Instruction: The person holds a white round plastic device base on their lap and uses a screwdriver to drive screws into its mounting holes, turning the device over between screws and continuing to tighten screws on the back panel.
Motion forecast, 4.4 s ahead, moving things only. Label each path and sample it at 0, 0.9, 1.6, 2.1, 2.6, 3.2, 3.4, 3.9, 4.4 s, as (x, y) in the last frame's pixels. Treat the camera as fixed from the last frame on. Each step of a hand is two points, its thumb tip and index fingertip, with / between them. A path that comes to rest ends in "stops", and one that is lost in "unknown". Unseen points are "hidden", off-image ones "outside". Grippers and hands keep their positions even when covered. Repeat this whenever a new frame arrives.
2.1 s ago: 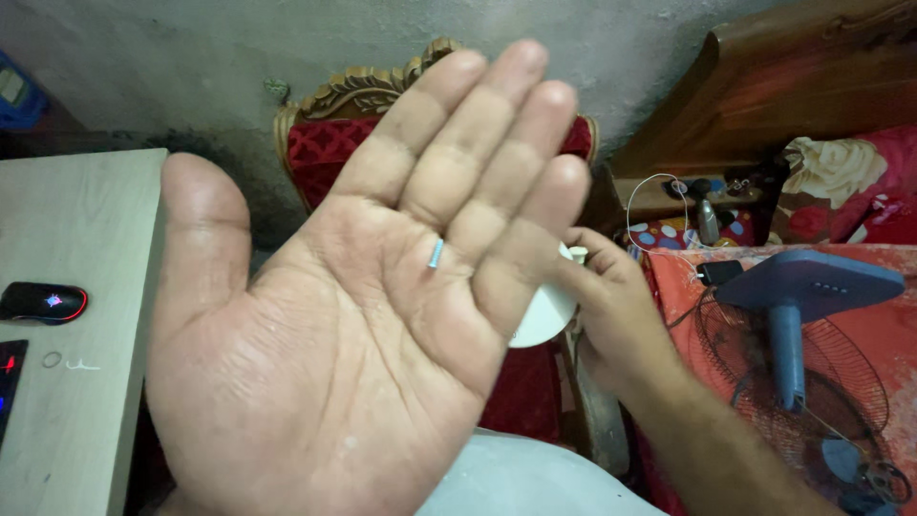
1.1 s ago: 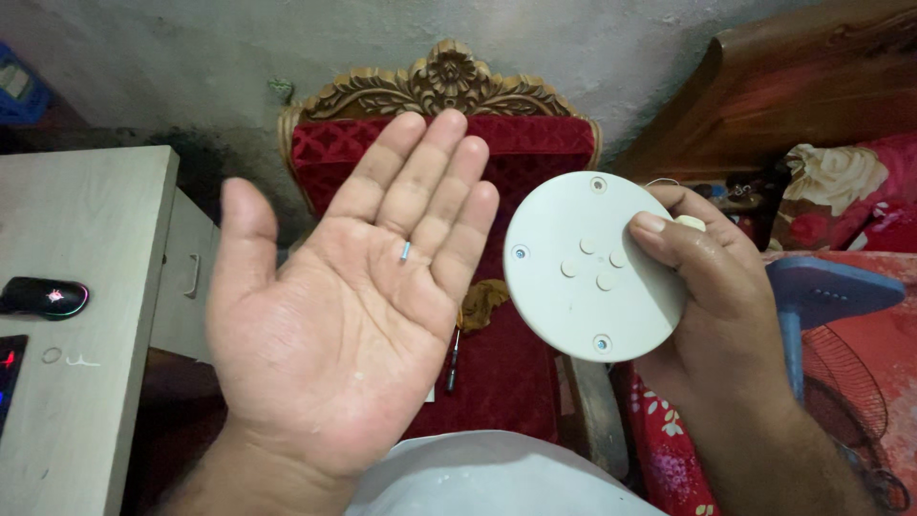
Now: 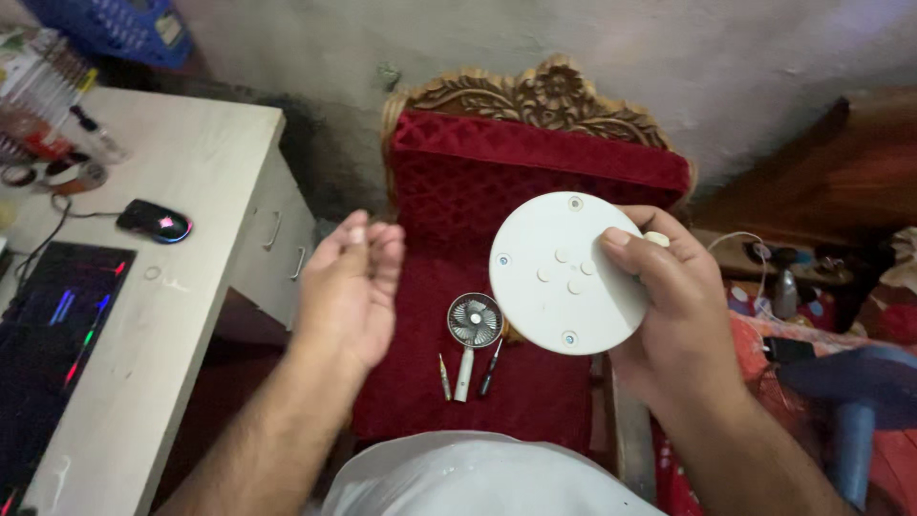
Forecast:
white round plastic device base: (570, 272) (436, 252) (440, 250) (444, 244) (462, 243) (531, 226) (558, 237) (593, 283) (584, 283)
green and cream screwdriver: (656, 241) (496, 207) (500, 206) (506, 194) (524, 200) (591, 271) (620, 292) (674, 329) (732, 282)
left hand: (355, 231)/(364, 220) (132, 371)/(119, 356) (134, 385)/(128, 383) (123, 394)/(114, 387) (151, 393)/(139, 384) (439, 246)/(450, 224) (518, 240)/(536, 221) (577, 251)/(601, 242) (562, 242)/(595, 223)
right hand: (618, 235)/(600, 218) (462, 212)/(451, 202) (466, 210)/(458, 202) (472, 202)/(462, 194) (489, 204)/(479, 197) (573, 214)/(568, 200) (605, 243)/(603, 234) (659, 280)/(650, 286) (720, 248)/(714, 219)

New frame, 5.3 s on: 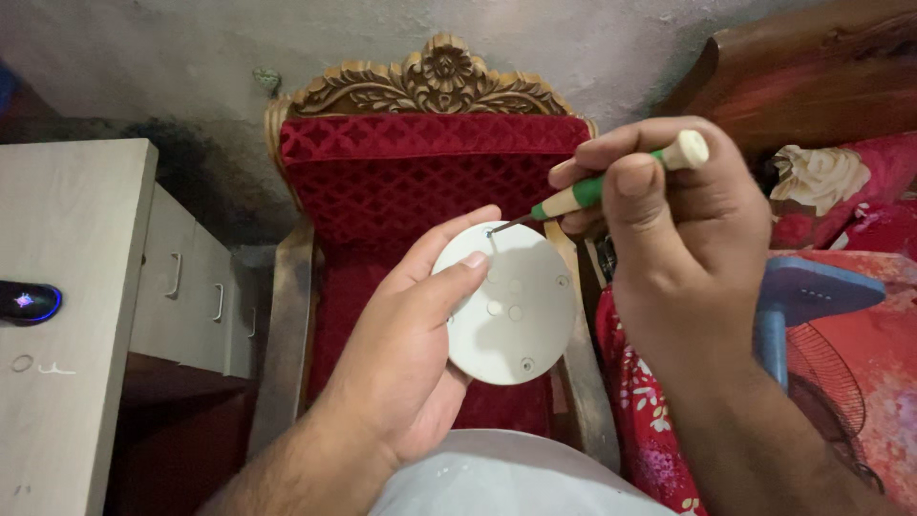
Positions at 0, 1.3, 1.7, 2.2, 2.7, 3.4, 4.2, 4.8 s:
white round plastic device base: (504, 302) (482, 315) (488, 314) (496, 320) (540, 331) (680, 363) (644, 341) (595, 343)
green and cream screwdriver: (590, 191) (560, 216) (593, 214) (584, 223) (624, 226) (797, 268) (760, 241) (694, 244)
left hand: (476, 256)/(501, 209) (451, 271)/(480, 230) (456, 267)/(489, 223) (464, 276)/(495, 231) (515, 285)/(549, 252) (670, 318)/(695, 313) (636, 296)/(670, 290) (586, 294)/(621, 293)
right hand: (629, 162)/(606, 160) (593, 194)/(569, 188) (641, 198)/(619, 177) (616, 212)/(602, 188) (594, 232)/(626, 168) (761, 271)/(871, 235) (724, 245)/(846, 205) (666, 250)/(770, 220)

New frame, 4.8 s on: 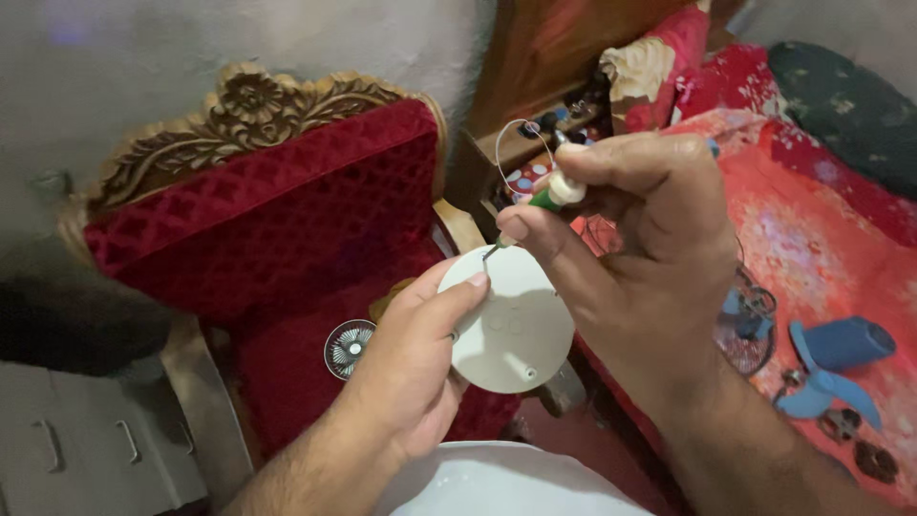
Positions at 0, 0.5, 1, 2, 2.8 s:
white round plastic device base: (506, 318) (554, 310) (556, 326) (550, 313) (554, 315)
green and cream screwdriver: (536, 206) (591, 199) (597, 218) (582, 204) (587, 202)
left hand: (477, 278)/(510, 260) (523, 266)/(558, 259) (524, 278)/(550, 277) (523, 265)/(549, 270) (527, 267)/(556, 268)
right hand: (517, 219)/(584, 161) (585, 197)/(638, 148) (582, 232)/(626, 196) (577, 205)/(600, 157) (579, 213)/(616, 168)

